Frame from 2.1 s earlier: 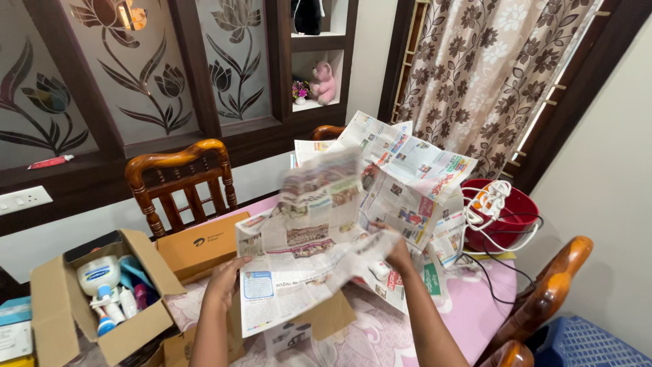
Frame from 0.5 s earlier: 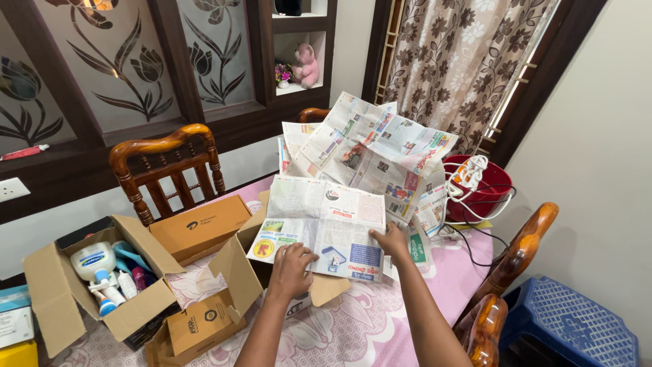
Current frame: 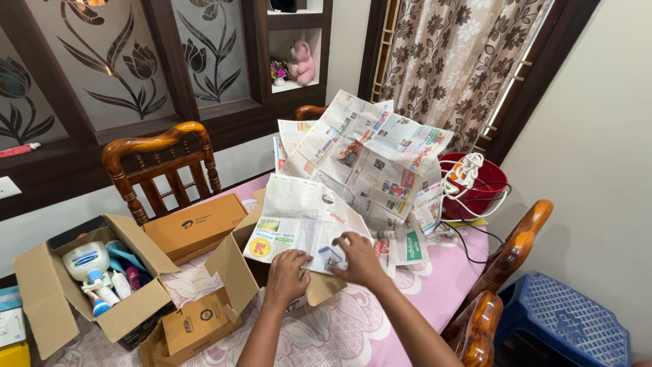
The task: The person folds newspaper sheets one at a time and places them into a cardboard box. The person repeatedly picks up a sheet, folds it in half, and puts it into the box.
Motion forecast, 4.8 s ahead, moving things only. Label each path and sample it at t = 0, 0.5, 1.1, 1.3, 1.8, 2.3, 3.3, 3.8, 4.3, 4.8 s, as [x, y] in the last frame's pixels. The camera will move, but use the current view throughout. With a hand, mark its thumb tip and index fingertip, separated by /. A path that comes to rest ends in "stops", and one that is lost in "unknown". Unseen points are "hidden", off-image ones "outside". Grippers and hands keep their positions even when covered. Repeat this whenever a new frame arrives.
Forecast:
newspaper sheet with blue advert: [309, 224] [309, 225] [332, 233] [334, 242] [327, 256] [327, 255] [339, 254] [356, 245] [332, 238] [326, 249]
left hand: [307, 271]/[310, 259] [306, 272]/[306, 257] [322, 245]/[316, 253] [307, 239]/[306, 236] [288, 229]/[290, 223] [280, 225]/[277, 212] [290, 224]/[284, 218] [343, 233]/[339, 206] [309, 213]/[295, 196] [306, 220]/[299, 204]
right hand: [332, 270]/[335, 244] [334, 269]/[335, 267] [331, 270]/[335, 269] [343, 252]/[343, 249] [387, 229]/[387, 224] [383, 230]/[380, 224] [395, 220]/[394, 218] [383, 208]/[381, 201] [386, 211]/[382, 204] [357, 238]/[363, 214]

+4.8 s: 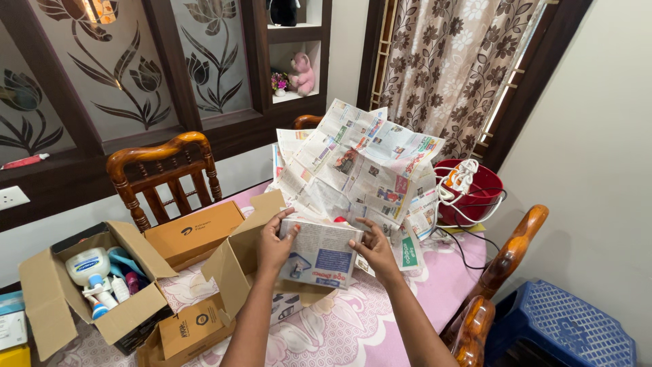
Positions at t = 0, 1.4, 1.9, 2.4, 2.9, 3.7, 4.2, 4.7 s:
newspaper sheet with blue advert: [320, 253] [313, 228] [304, 228] [283, 229] [274, 256] [277, 273] [288, 287] [283, 288]
open brown cardboard box: [260, 265] [260, 265] [260, 265] [264, 230] [242, 221] [225, 201] [238, 204] [246, 218]
left hand: [300, 224]/[294, 208] [275, 237]/[272, 237] [280, 240]/[278, 238] [239, 256]/[234, 249] [239, 254]/[230, 238] [241, 248]/[231, 231] [259, 235]/[266, 227] [258, 232]/[262, 225]
right hand: [350, 242]/[357, 219] [327, 244]/[328, 235] [317, 233]/[316, 225] [297, 233]/[296, 221] [287, 258]/[284, 249] [286, 275]/[285, 274] [285, 277]/[282, 271] [299, 299]/[270, 288]

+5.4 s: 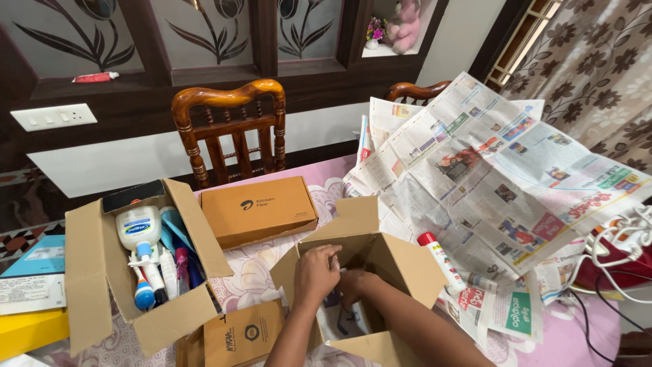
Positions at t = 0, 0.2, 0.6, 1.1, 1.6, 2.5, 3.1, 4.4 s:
newspaper sheet with blue advert: [341, 316] [341, 313] [336, 298] stops
newspaper sheet with photo rows: [487, 178] [487, 178] [487, 178] [487, 178] [487, 178] [487, 178] [487, 178] [491, 195]
open brown cardboard box: [351, 291] [348, 290] [345, 291] [336, 276] [334, 274] [309, 263] stops
white spray can with red cap: [442, 263] [442, 263] [442, 263] [442, 263] [442, 263] [450, 279] [461, 279] [545, 366]
left hand: [334, 257]/[338, 249] [333, 258]/[337, 248] [315, 264]/[318, 246] [295, 253]/[297, 234] [328, 248]/[327, 230] [455, 292]/[458, 279] [462, 309]/[465, 293] [449, 307]/[445, 290]
right hand: [346, 306]/[337, 293] [344, 296]/[335, 280] [362, 286]/[351, 254] [357, 273]/[348, 236] [373, 271]/[363, 240] [494, 307]/[497, 294] [498, 293]/[509, 281] [531, 242]/[539, 247]

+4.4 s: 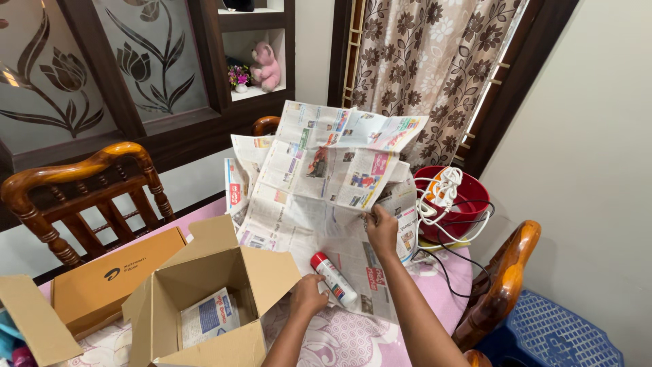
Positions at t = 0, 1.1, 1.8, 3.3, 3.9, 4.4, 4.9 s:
newspaper sheet with photo rows: [331, 183] [369, 169] [365, 178] [280, 217] [283, 225] [258, 237] [247, 265]
left hand: [327, 292]/[323, 278] [326, 296]/[319, 280] [308, 239]/[306, 227] [197, 253]/[204, 253] [228, 266]/[216, 268] [183, 292]/[173, 265] [153, 320]/[145, 295]
right hand: [365, 212]/[371, 214] [390, 186]/[395, 187] [335, 255]/[331, 253] [306, 315]/[302, 310] [279, 306]/[278, 305] [275, 270]/[287, 277] [313, 238]/[318, 233]

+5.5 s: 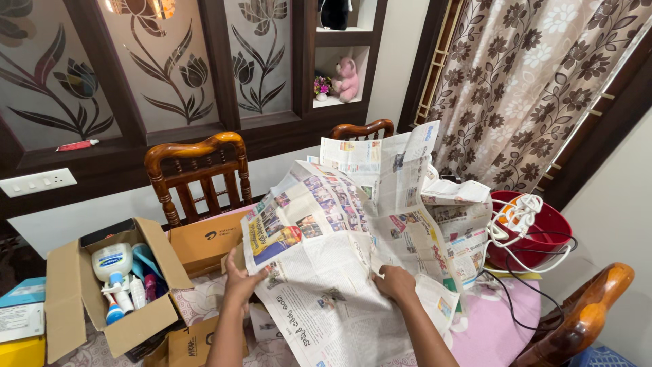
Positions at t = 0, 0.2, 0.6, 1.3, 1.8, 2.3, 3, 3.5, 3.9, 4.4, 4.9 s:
newspaper sheet with photo rows: [321, 260] [318, 260] [303, 271] [294, 272] [307, 269] [321, 269] [385, 257] [395, 254] [371, 220] [362, 210] [341, 282]
left hand: [268, 268]/[231, 248] [258, 248]/[228, 226] [231, 234]/[212, 213] [200, 273]/[181, 255] [198, 266]/[195, 253] [206, 240]/[200, 229] [327, 218]/[310, 191] [366, 197]/[362, 193] [344, 159]/[346, 150] [311, 204]/[319, 203] [288, 243]/[285, 227]
right hand: [372, 278]/[381, 274] [370, 289]/[377, 286] [372, 246]/[374, 239] [389, 230]/[391, 231] [399, 229]/[398, 221] [425, 219]/[424, 214] [484, 157]/[482, 154] [532, 158]/[533, 150] [535, 190]/[535, 183] [436, 308]/[419, 282] [413, 252]/[415, 247]

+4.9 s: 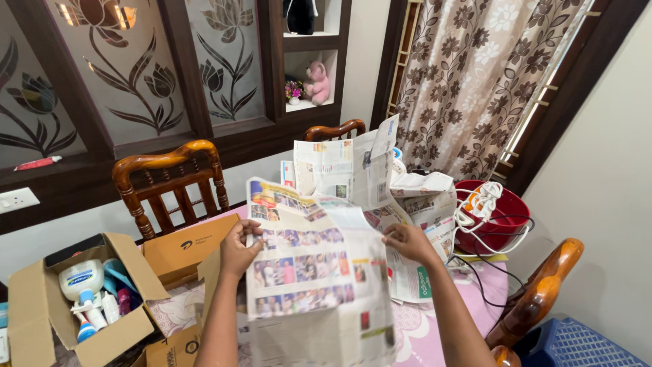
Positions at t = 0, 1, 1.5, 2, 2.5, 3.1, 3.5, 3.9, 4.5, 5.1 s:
newspaper sheet with photo rows: [316, 275] [310, 286] [323, 281] [348, 276] [388, 255] [404, 250] [373, 270] [358, 275] [384, 240] [368, 249]
left hand: [262, 241]/[257, 226] [258, 267]/[240, 246] [272, 255]/[269, 237] [281, 242]/[280, 236] [305, 237]/[305, 232] [356, 265]/[358, 255] [352, 249]/[350, 244] [344, 241]/[336, 235] [348, 254]/[325, 232] [352, 263]/[343, 245]
right hand: [383, 241]/[385, 235] [370, 264]/[374, 252] [395, 248]/[393, 237] [421, 232]/[423, 227] [458, 195]/[457, 188] [400, 199]/[398, 190] [374, 236]/[375, 226] [375, 273]/[374, 255] [414, 237]/[409, 240] [401, 241]/[393, 243]

